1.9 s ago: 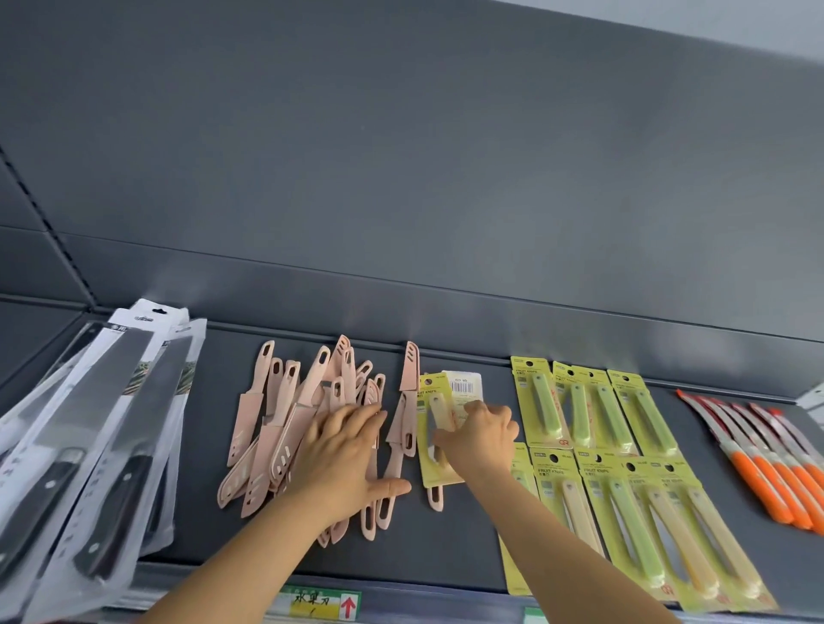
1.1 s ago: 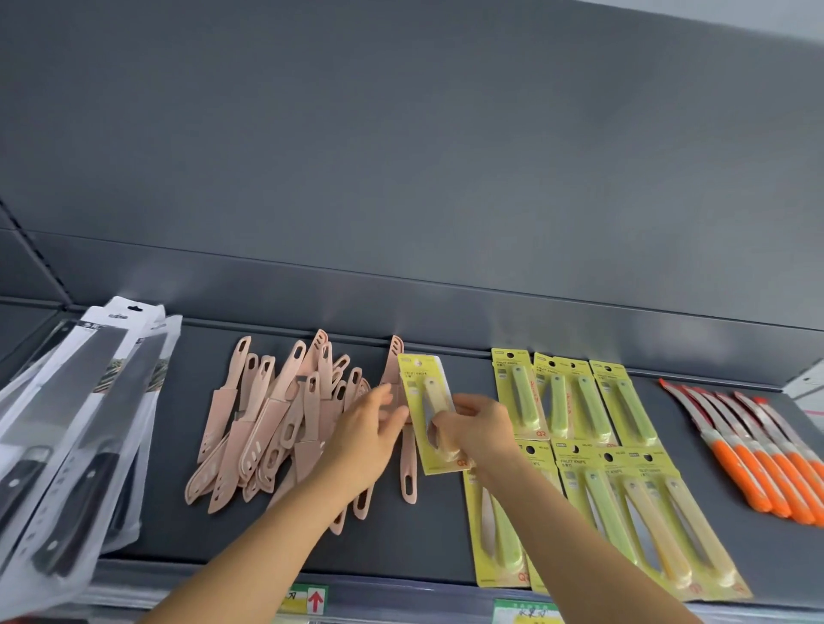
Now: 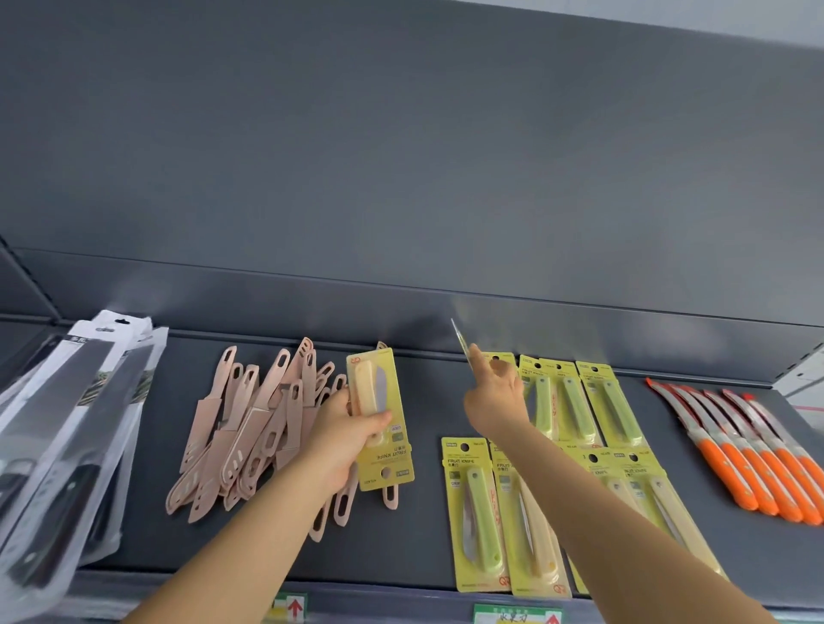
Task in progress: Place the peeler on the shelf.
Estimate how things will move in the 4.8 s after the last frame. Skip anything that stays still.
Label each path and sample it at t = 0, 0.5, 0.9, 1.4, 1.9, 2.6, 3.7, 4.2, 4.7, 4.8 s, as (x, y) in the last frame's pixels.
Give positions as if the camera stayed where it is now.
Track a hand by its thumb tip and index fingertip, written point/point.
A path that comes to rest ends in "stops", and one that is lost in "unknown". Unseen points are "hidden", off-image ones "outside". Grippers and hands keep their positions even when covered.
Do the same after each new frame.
yellow carded fruit knife with beige handle: (380, 419) (375, 421) (411, 431) (478, 435) (435, 489) (438, 506) (425, 519) stops
yellow carded fruit knife with beige handle: (465, 347) (452, 381) (456, 390) stops
pink sheathed paring knife: (390, 495) (390, 495) (390, 495) (390, 495) (390, 495) (390, 495) (390, 495) (363, 429) stops
left hand: (392, 416)/(385, 397) (377, 421)/(379, 393) (417, 420)/(434, 389) (432, 430)/(419, 377) (430, 484)/(424, 423) (458, 567)/(454, 462) (349, 453)/(347, 406) (303, 440)/(299, 384) (317, 434)/(331, 389) (335, 435)/(354, 391)
right hand: (480, 392)/(471, 344) (423, 386)/(443, 364) (430, 392)/(434, 364) (495, 422)/(500, 430) (428, 487)/(445, 432) (476, 558)/(463, 469) (412, 463)/(419, 422) (363, 451)/(371, 438) (366, 445)/(368, 414) (371, 437)/(373, 409)

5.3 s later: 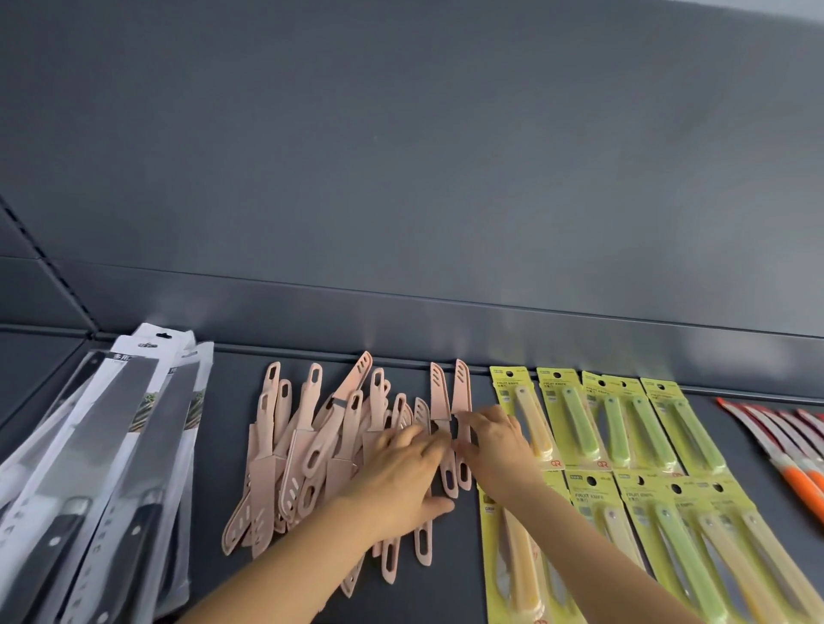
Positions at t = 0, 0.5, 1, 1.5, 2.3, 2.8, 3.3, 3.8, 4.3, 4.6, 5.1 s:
pink sheathed paring knife: (442, 422) (451, 421) (449, 404) (435, 407) stops
pink sheathed paring knife: (422, 495) (415, 441) (427, 424) (425, 397) stops
pink sheathed paring knife: (388, 497) (388, 497) (388, 497) (396, 461) (385, 432) stops
pink sheathed paring knife: hidden hidden hidden (379, 451) (389, 450) (390, 450) (390, 364) (396, 427) (392, 433) stops
pink sheathed paring knife: hidden hidden hidden hidden (355, 435) (355, 435) (355, 435) (355, 435) (357, 430) (367, 420) (441, 402)
left hand: (453, 493)/(450, 423) (424, 447)/(414, 398) (403, 455)/(410, 410) (381, 435)/(392, 404) (358, 439)/(362, 399) (340, 446)/(349, 411) (338, 428)/(345, 397) (364, 417)/(343, 402) (373, 391)/(348, 392) (387, 383)/(365, 408) (402, 382)/(399, 371)
right hand: (454, 429)/(455, 403) (441, 441)/(436, 409) (421, 447)/(415, 419) (392, 482)/(393, 425) (379, 428)/(384, 420) (372, 419)/(386, 408) (389, 353)/(389, 370) (431, 445)/(394, 422) (435, 450)/(396, 424) (437, 401)/(419, 363) (472, 411)/(465, 405)

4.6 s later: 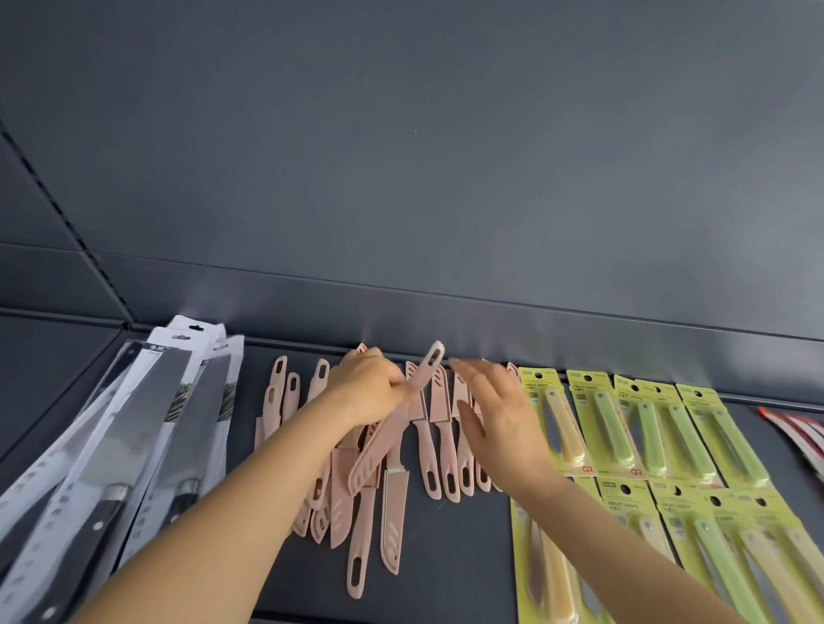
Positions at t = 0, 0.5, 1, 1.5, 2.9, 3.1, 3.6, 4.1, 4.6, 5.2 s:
pink sheathed paring knife: (424, 431) (424, 431) (424, 431) (424, 431) (424, 431) (424, 431) (431, 425) (389, 406) stops
pink sheathed paring knife: (397, 418) (470, 402) (461, 417) (455, 395) (455, 395) hidden hidden hidden hidden hidden
pink sheathed paring knife: (395, 489) (395, 489) (395, 489) (390, 490) (379, 479) (372, 435) (465, 420) (464, 403) hidden hidden
pink sheathed paring knife: hidden hidden hidden hidden (353, 412) (353, 412) (353, 412) (353, 412) (345, 420) (398, 392)
left hand: (416, 381)/(394, 406) (433, 382)/(428, 370) (398, 464)/(399, 421) (386, 485)/(379, 423) (350, 429)/(322, 394) (352, 431)/(325, 397) (447, 495)/(448, 437) (329, 424)/(321, 404) (301, 436)/(298, 417) (327, 429)/(314, 404)
right hand: (468, 401)/(450, 362) (502, 413)/(494, 406) (465, 433)/(457, 426) (408, 443)/(378, 432) (415, 415)/(394, 419) (416, 403)/(406, 403) (458, 436)/(474, 423) (383, 426)/(365, 413) (380, 398)/(351, 388) (425, 402)/(417, 399)

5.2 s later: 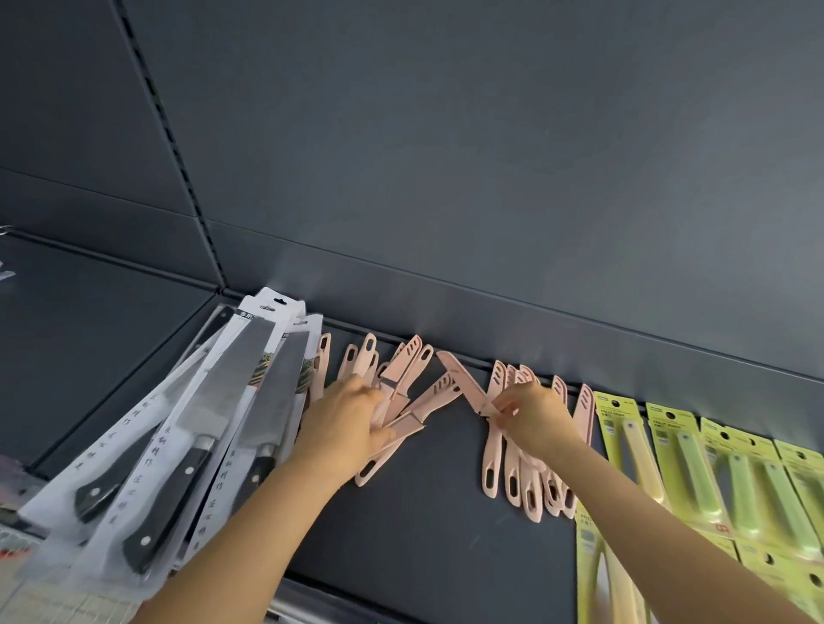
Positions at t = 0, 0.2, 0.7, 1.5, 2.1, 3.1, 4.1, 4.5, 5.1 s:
pink sheathed paring knife: (479, 396) (494, 427) (472, 443) (472, 443) (485, 427) (478, 419) hidden hidden hidden
pink sheathed paring knife: (418, 412) (418, 412) (413, 427) (499, 402) (528, 417) hidden hidden hidden hidden
pink sheathed paring knife: hidden hidden (400, 440) (417, 421) (410, 430) (449, 413) (447, 429) stops
pink sheathed paring knife: (406, 383) (406, 383) (406, 383) (406, 383) (406, 383) (406, 383) (406, 414) (458, 387) (511, 402)
pink sheathed paring knife: (395, 369) (395, 369) (395, 369) (395, 369) (395, 369) (395, 369) (395, 369) (402, 389) (439, 409)
left hand: (397, 420)/(385, 392) (419, 433)/(410, 396) (377, 401)/(376, 390) (402, 415)/(385, 423) (475, 452)/(462, 449) (458, 416)/(438, 413) (377, 405)/(378, 394) (388, 428)/(384, 426) (424, 420)/(429, 401)
right hand: (495, 410)/(487, 406) (486, 434)/(503, 414) (459, 415)/(424, 392) (516, 414)/(516, 412) (509, 427)/(519, 431) (461, 451)/(456, 434) (454, 378)/(432, 371) (514, 384)/(501, 384) (468, 429)/(471, 425)

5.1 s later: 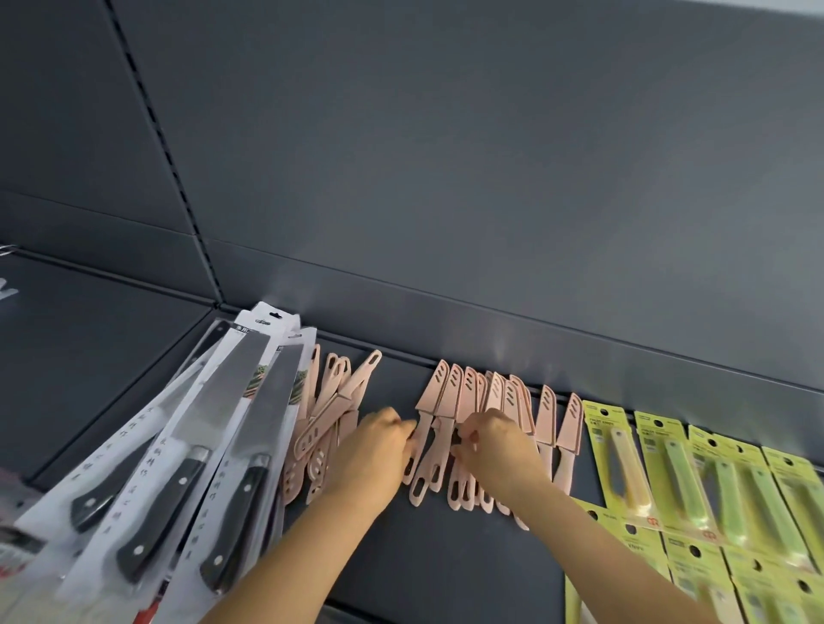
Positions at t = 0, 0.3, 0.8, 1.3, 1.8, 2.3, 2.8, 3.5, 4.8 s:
pink sheathed paring knife: (337, 404) (337, 404) (314, 421) (383, 438) (501, 392) (496, 421) (496, 418) hidden hidden
pink sheathed paring knife: hidden hidden hidden (361, 433) (370, 435) (374, 439) (376, 456) (436, 414) (496, 432)
pink sheathed paring knife: hidden (347, 436) (347, 436) (347, 436) (376, 393) (382, 414) (375, 449) (414, 431) (425, 374)
packaged black-handled kitchen knife: (260, 457) (260, 457) (259, 395) (268, 437) stops
left hand: (413, 430)/(419, 411) (328, 399)/(331, 392) (284, 415)/(291, 415) (324, 394)/(327, 392) (386, 392)/(366, 395) (398, 398)/(383, 400) (408, 416)/(401, 422) (461, 399)/(460, 395) (410, 354)/(415, 355)
right hand: (456, 438)/(460, 434) (422, 422)/(412, 407) (391, 389)/(358, 372) (434, 401)/(417, 400) (561, 446)/(533, 428) (482, 461)/(490, 457) (480, 430)/(474, 414) (472, 381)/(472, 354) (496, 411)/(493, 394)

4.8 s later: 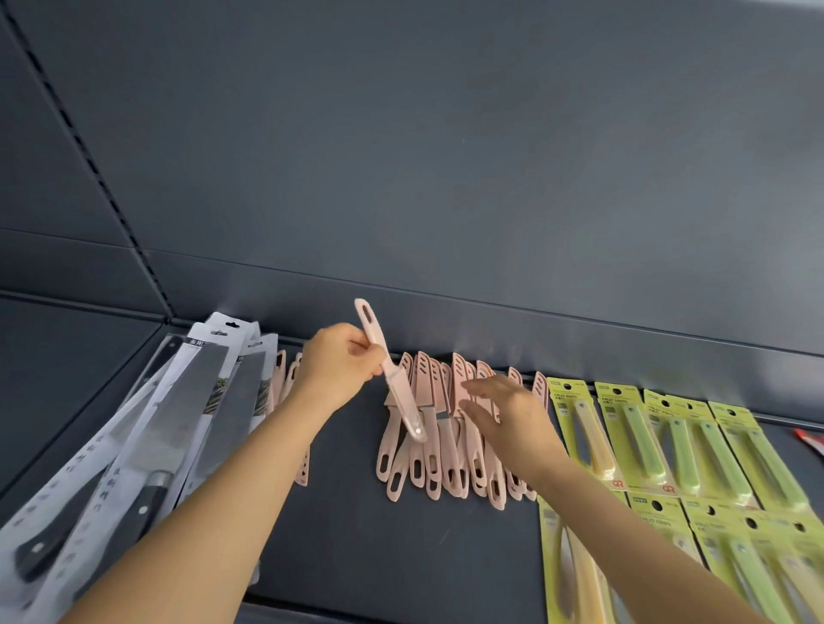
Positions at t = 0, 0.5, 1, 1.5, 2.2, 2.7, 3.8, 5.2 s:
pink sheathed paring knife: (390, 369) (424, 397) (443, 408) (425, 393) hidden hidden hidden hidden
pair of pink sheathed knives: hidden (300, 414) (300, 414) (301, 422) (299, 420) (340, 418) (347, 441) (476, 398)
pair of pink sheathed knives: hidden (273, 436) (273, 436) (273, 436) (273, 436) (274, 430) (309, 414) (360, 363)
packaged black-handled kitchen knife: (225, 437) (225, 437) (225, 437) (225, 437) (195, 476) (197, 477) (209, 428) (209, 428)
left hand: (375, 351)/(380, 351) (418, 418)/(414, 406) (415, 419)/(418, 411) (306, 382)/(299, 385) (266, 431)/(250, 389) (254, 427)/(248, 389) (322, 397)/(306, 376) (342, 381)/(342, 379)
right hand: (464, 398)/(460, 381) (473, 387)/(465, 379) (451, 432)/(445, 431) (417, 413)/(426, 417) (330, 404)/(280, 389) (309, 406)/(251, 395) (378, 383)/(355, 383) (491, 438)/(493, 435)

